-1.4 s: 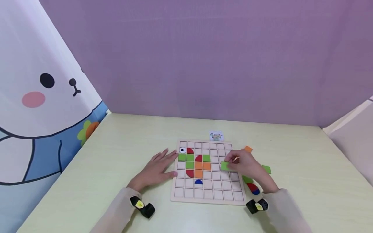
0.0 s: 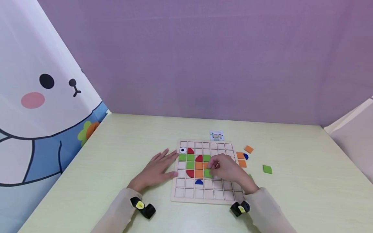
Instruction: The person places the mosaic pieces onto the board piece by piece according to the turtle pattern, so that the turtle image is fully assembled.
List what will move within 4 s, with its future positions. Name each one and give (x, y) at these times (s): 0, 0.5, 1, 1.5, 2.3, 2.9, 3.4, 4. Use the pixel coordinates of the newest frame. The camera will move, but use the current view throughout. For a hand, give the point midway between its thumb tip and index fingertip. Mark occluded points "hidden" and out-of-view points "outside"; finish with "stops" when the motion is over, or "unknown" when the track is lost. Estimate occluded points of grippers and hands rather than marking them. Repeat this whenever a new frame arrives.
right hand: (208, 172) (207, 173) (207, 173) (209, 173) (229, 169) (239, 166) (243, 163) (244, 159)

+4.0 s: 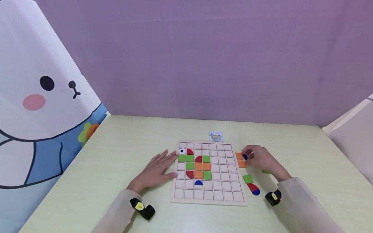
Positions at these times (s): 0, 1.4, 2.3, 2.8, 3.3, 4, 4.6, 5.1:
green square tile: (266, 172) (265, 168) (260, 169) stops
right hand: (243, 159) (266, 170) (259, 171) (253, 183) (249, 189) (248, 191) (246, 190) (244, 183)

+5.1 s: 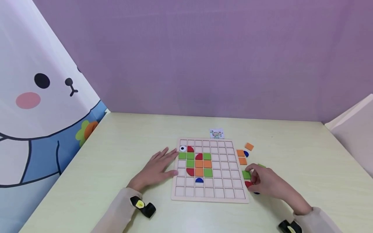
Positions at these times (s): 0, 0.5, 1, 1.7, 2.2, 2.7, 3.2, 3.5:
orange square tile: (243, 161) (243, 161) (243, 161) (243, 161) (245, 167) (245, 166) (233, 163) hidden
right hand: (246, 181) (245, 175) (242, 166) (241, 164) (243, 170) (242, 167) (231, 163) unknown

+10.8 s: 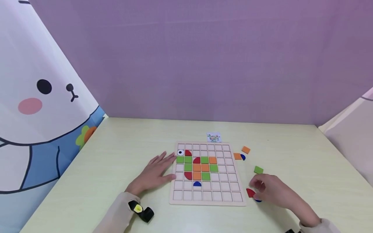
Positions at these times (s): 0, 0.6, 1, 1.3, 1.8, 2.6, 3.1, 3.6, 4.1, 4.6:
green square tile: (259, 170) (259, 170) (259, 170) (259, 170) (259, 170) (258, 169) (255, 172) (249, 173) (246, 172) (242, 170)
blue semicircle tile: (258, 200) hidden hidden hidden (256, 192) stops
right hand: (251, 194) (253, 196) (254, 194) (254, 193) (254, 188) (257, 172) (253, 175) (248, 175) (244, 174) (241, 171)

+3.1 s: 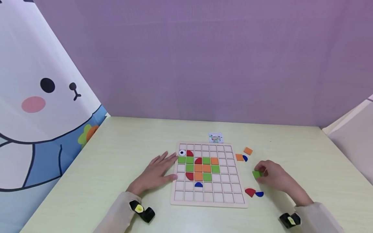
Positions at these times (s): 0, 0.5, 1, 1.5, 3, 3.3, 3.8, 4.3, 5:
green square tile: (257, 174) (252, 174) (248, 174) (244, 171) (233, 168) (228, 168) (225, 167) (225, 167) (226, 176)
right hand: (255, 177) (250, 176) (246, 176) (243, 172) (231, 167) (227, 166) (224, 165) (224, 165) (224, 174)

